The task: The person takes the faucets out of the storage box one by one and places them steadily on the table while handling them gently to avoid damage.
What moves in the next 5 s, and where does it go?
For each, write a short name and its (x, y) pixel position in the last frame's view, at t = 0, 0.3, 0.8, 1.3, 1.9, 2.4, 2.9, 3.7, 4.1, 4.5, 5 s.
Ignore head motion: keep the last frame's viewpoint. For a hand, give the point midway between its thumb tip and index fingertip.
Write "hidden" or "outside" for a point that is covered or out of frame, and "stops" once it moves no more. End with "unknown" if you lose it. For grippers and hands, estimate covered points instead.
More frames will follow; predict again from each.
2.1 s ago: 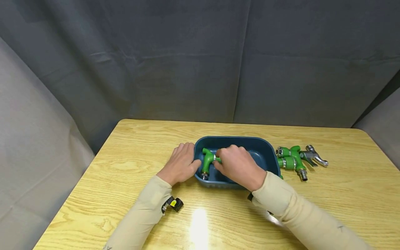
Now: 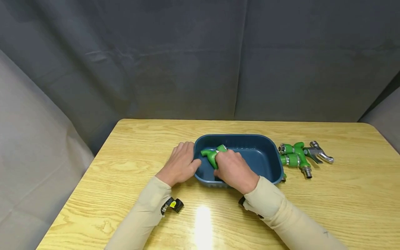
green plastic faucet: (212, 156) (215, 158) (217, 159) (217, 159) (219, 157) (219, 156) (219, 158) (223, 156) (224, 153) (228, 152) (230, 150)
right hand: (223, 170) (229, 168) (232, 168) (230, 169) (232, 167) (231, 166) (231, 165) (235, 164) (236, 161) (240, 163) (245, 161)

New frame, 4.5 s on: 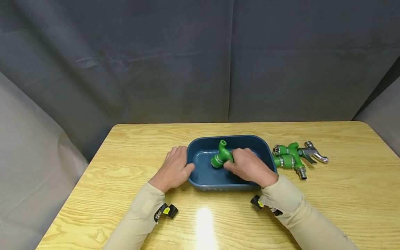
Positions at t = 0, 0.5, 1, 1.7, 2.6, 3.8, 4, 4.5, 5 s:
green plastic faucet: (223, 155) (225, 152) (227, 152) (228, 151) stops
right hand: (235, 165) (239, 163) (239, 163) (240, 160) (241, 161) (239, 161) (240, 161) stops

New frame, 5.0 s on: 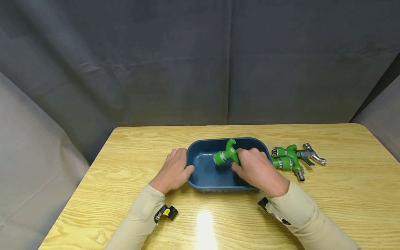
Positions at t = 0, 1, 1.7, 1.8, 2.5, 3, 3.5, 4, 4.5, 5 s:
green plastic faucet: (229, 153) (233, 154) (237, 156) (238, 156) (243, 154) (244, 153) (246, 150) (249, 147) (251, 145) (253, 144)
right hand: (241, 164) (246, 165) (250, 165) (250, 165) (254, 162) (255, 162) (256, 154) (260, 155) (263, 153) (265, 153)

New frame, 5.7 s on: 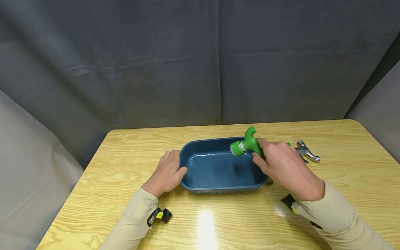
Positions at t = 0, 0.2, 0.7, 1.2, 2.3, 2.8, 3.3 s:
green plastic faucet: (248, 143) (248, 143) (250, 142) (253, 141) (257, 138) (259, 136) (262, 134)
right hand: (260, 152) (260, 151) (262, 150) (264, 149) (268, 147) (269, 145) (273, 143)

